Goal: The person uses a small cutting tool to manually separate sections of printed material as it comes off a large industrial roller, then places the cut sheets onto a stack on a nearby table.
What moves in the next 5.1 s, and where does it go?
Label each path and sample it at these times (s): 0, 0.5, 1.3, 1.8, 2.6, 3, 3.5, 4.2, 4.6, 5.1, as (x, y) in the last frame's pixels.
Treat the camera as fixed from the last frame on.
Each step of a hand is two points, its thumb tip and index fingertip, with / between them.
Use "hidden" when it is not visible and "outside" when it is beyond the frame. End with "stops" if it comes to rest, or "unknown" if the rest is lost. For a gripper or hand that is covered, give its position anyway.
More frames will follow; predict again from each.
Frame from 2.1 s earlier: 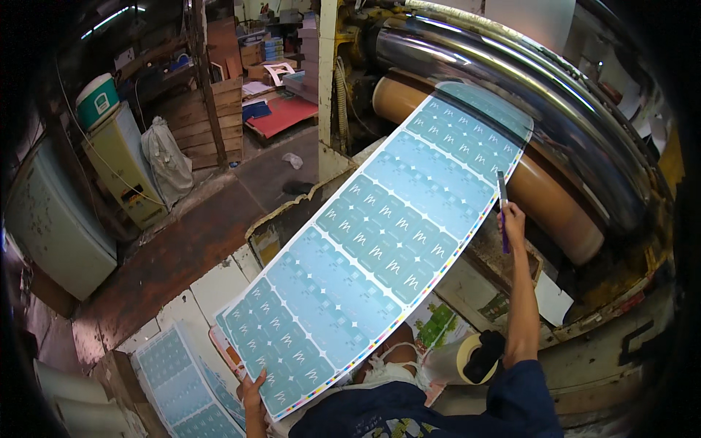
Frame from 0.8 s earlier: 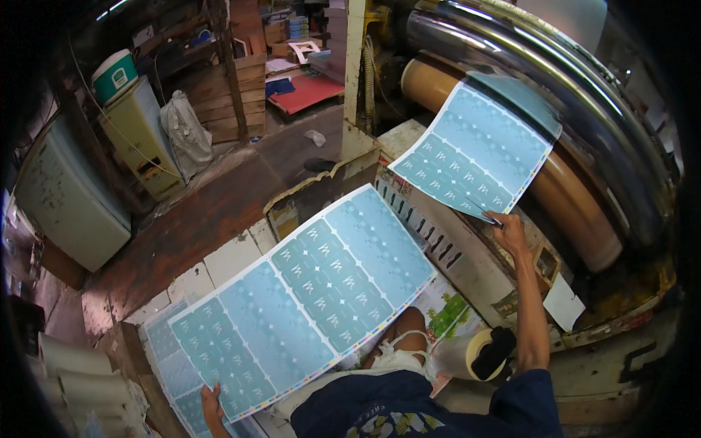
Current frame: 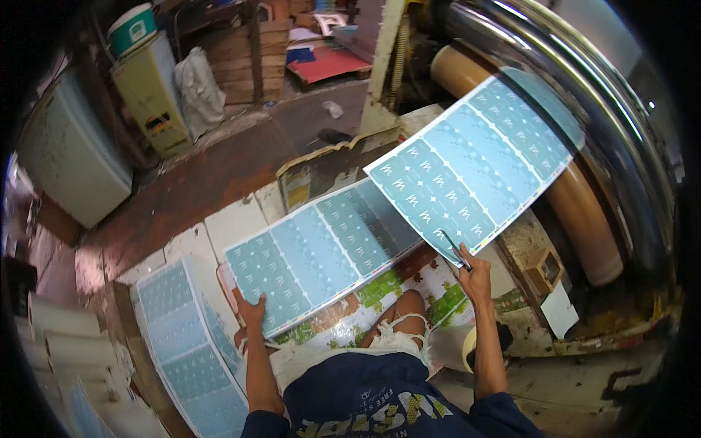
utility knife with purple handle: (457, 252) (437, 271) (385, 303) (485, 234) (558, 187) (546, 176) (548, 171) (461, 249) (418, 264) (374, 300)
blue and teal printed sheet: (323, 246) (313, 248) (289, 245) (289, 245) hidden hidden hidden hidden hidden hidden
blue and teal printed sheet: (476, 164) (475, 171) (456, 182) (442, 196) (433, 203) (395, 227) (357, 247) (319, 251) (309, 248) (292, 267)
blue and teal printed sheet: hidden hidden hidden (539, 107) (539, 107) (528, 117) (532, 121) (478, 158) (455, 161) (429, 192)
left hand: (262, 297)/(239, 286) (278, 325)/(252, 301) (355, 267)/(362, 270) (330, 294)/(330, 287) (292, 308)/(290, 296) (273, 322)/(269, 313) (245, 341)/(235, 346) (243, 307)/(235, 299) (270, 331)/(236, 300) (262, 333)/(239, 304)
right hand: (464, 268)/(456, 247) (445, 285)/(438, 267) (393, 311)/(385, 295) (485, 240)/(483, 230) (557, 184)/(556, 179) (553, 191)/(555, 160) (556, 187)/(548, 169) (462, 264)/(459, 244) (422, 275)/(422, 253) (377, 305)/(373, 287)

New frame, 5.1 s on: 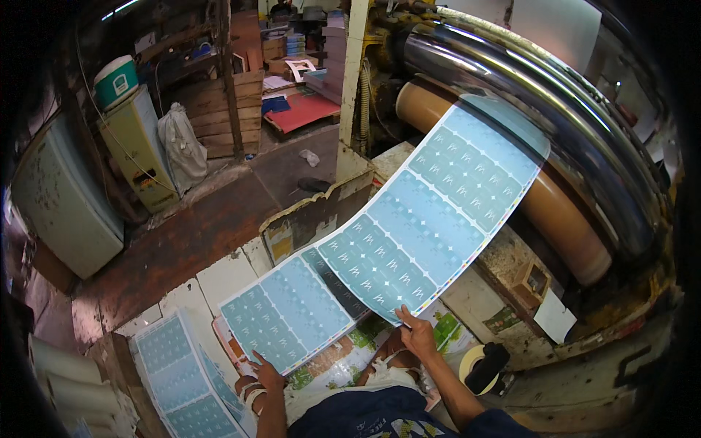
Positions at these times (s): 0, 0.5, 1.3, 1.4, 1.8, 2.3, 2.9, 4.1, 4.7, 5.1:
utility knife with purple handle: (403, 322) (353, 359) (497, 231) (522, 220) (522, 202) (536, 187) (529, 181) (439, 299) (434, 311) (459, 305)
blue and teal printed sheet: (307, 307) (262, 327) (262, 327) (262, 327) hidden hidden hidden hidden hidden hidden
blue and teal printed sheet: (438, 214) (404, 252) (403, 249) (407, 252) (400, 249) (399, 265) (370, 287) (330, 295) (337, 271) (337, 271)
blue and teal printed sheet: hidden hidden (495, 140) (495, 140) (495, 140) (514, 146) (516, 147) (450, 211) (468, 192) (473, 184)
left hand: (282, 377)/(254, 350) (304, 345)/(314, 346) (309, 354)/(305, 346) (307, 354)/(303, 345) (292, 359)/(284, 349) (290, 378)/(285, 373) (275, 388)/(271, 385) (299, 370)/(269, 348) (356, 315)/(350, 315) (393, 286)/(380, 278)
right hand: (406, 326)/(400, 310) (364, 364)/(356, 349) (497, 233)/(492, 229) (524, 210)/(521, 206) (516, 199)/(514, 197) (540, 189)/(537, 174) (533, 189)/(529, 180) (448, 302)/(439, 293) (447, 315)/(446, 310) (471, 306)/(463, 299)

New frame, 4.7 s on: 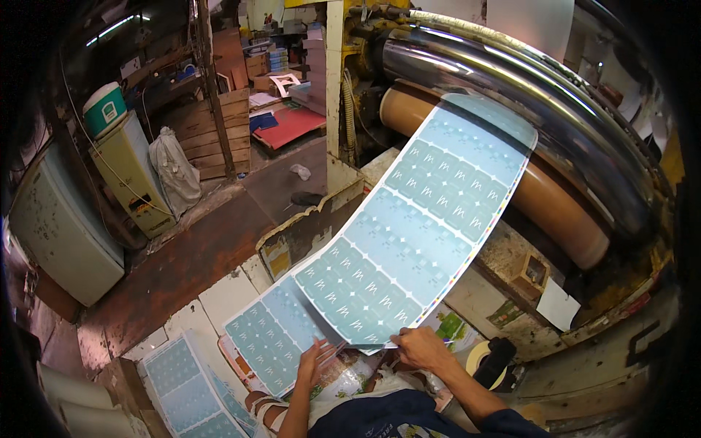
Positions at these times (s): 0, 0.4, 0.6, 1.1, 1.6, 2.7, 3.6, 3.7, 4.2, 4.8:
utility knife with purple handle: (389, 346) (406, 345) (467, 265) (463, 266) (471, 271) (447, 264) (411, 303) (418, 308) (384, 325) (367, 342)
blue and teal printed sheet: (416, 224) (434, 204) (424, 213) (329, 315) (329, 320) (305, 336) (309, 301) (321, 304) (306, 315) (327, 293)
blue and teal printed sheet: hidden hidden (430, 209) (430, 209) (430, 209) (435, 213) (408, 228) (421, 236) (414, 235) (406, 235)
left hand: (320, 345)/(319, 343) (345, 323)/(336, 313) (330, 331)/(320, 323) (257, 382)/(249, 372) (257, 394)/(253, 387) (240, 396)/(232, 392) (301, 367)/(269, 351) (300, 372)/(267, 357) (303, 369)/(268, 352) (342, 317)/(335, 311)
right hand: (403, 350)/(402, 344) (419, 347)/(412, 338) (470, 277)/(464, 273) (468, 260)/(463, 262) (462, 269)/(470, 263) (458, 271)/(446, 259) (435, 310)/(422, 295) (428, 314)/(416, 298) (399, 331)/(388, 312) (380, 346)/(371, 327)

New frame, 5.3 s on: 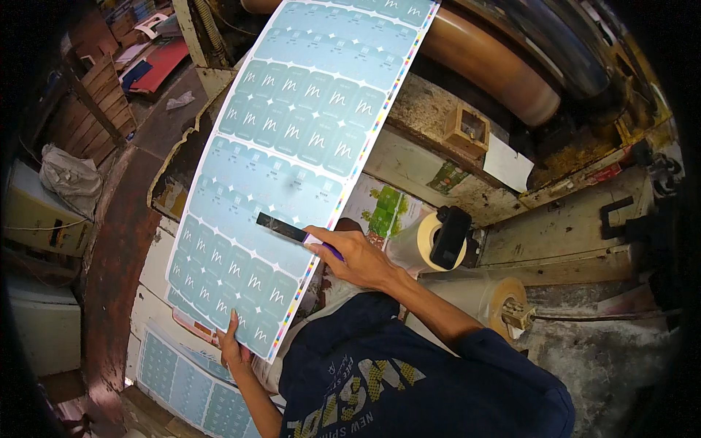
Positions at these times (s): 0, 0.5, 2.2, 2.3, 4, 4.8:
utility knife with purple handle: (305, 238) (438, 87) (409, 111) (402, 129) (273, 360) (449, 71)
blue and teal printed sheet: (287, 159) (272, 188) (251, 245) (252, 247) (179, 345) hidden
blue and teal printed sheet: (383, 9) (383, 9) (392, 4) (378, 13) (236, 212) (286, 170)
left hand: (235, 314)/(227, 305) (229, 340)/(217, 333) (235, 371)/(223, 366) (234, 364)/(222, 359) (230, 322)/(239, 309) (226, 335)/(215, 326)
right hand: (318, 248)/(311, 230) (436, 78)/(430, 81) (422, 118)/(400, 104) (416, 135)/(392, 120) (284, 357)/(269, 347) (449, 60)/(442, 61)

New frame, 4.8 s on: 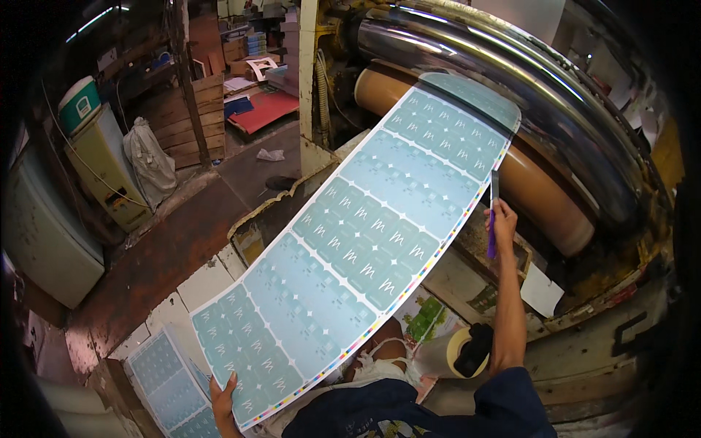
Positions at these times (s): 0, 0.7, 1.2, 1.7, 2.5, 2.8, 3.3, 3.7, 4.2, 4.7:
utility knife with purple handle: (494, 211) (453, 252) (426, 248) (358, 335) (340, 374) (332, 383) (306, 394) (322, 381) (474, 251) (486, 245)
blue and teal printed sheet: (334, 268) (285, 319) (258, 336) (241, 348) (250, 338) (240, 340) (209, 355) (209, 355) (209, 355) hidden
blue and teal printed sheet: (451, 129) (415, 166) (414, 165) (345, 268) (322, 301) (311, 301) (335, 282) (343, 262) (303, 315) (308, 307)
left hand: (232, 376)/(225, 365) (191, 413)/(187, 405) (183, 432)/(177, 424) (190, 411)/(183, 407) (251, 406)/(213, 383) (247, 402)/(211, 382) (246, 370)/(268, 359) (277, 377)/(271, 365) (228, 406)/(225, 395) (221, 414)/(217, 404)
right hand: (496, 202)/(491, 200) (456, 256)/(463, 234) (445, 262)/(428, 239) (373, 346)/(362, 331) (347, 379)/(331, 364) (340, 389)/(323, 373) (321, 399)/(306, 381) (328, 394)/(322, 378) (478, 240)/(472, 238) (477, 244)/(487, 233)

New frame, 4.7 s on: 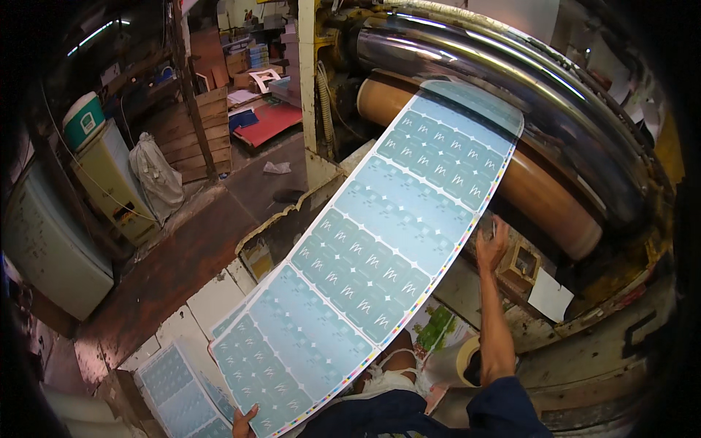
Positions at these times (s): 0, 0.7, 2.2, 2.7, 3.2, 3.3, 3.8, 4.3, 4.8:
utility knife with purple handle: (492, 228) (480, 201) (356, 362) (343, 376) (337, 388) (334, 388) (453, 264) (440, 281) (428, 270)
blue and teal printed sheet: (340, 296) (320, 307) (264, 356) (257, 362) (239, 373) (239, 373) (239, 373) hidden hidden
blue and teal printed sheet: (449, 148) (453, 142) (363, 276) (363, 281) (365, 275) (367, 271) (351, 288) (319, 321) (313, 335)
blue and teal printed sheet: hidden hidden hidden hidden hidden hidden (429, 175) (429, 175) (411, 204)
left hand: (255, 408)/(250, 399) (244, 415)/(235, 413) (266, 406)/(238, 388) (274, 399)/(240, 386) (308, 358)/(311, 351) (311, 362)/(308, 355) (278, 373)/(274, 368) (249, 402)/(245, 396) (241, 414)/(236, 408)
right hand: (484, 228)/(491, 218) (488, 213)/(476, 197) (362, 366)/(352, 353) (351, 377)/(339, 367) (341, 389)/(328, 379) (339, 391)/(331, 382) (452, 257)/(448, 255) (440, 271)/(441, 267) (445, 273)/(430, 252)

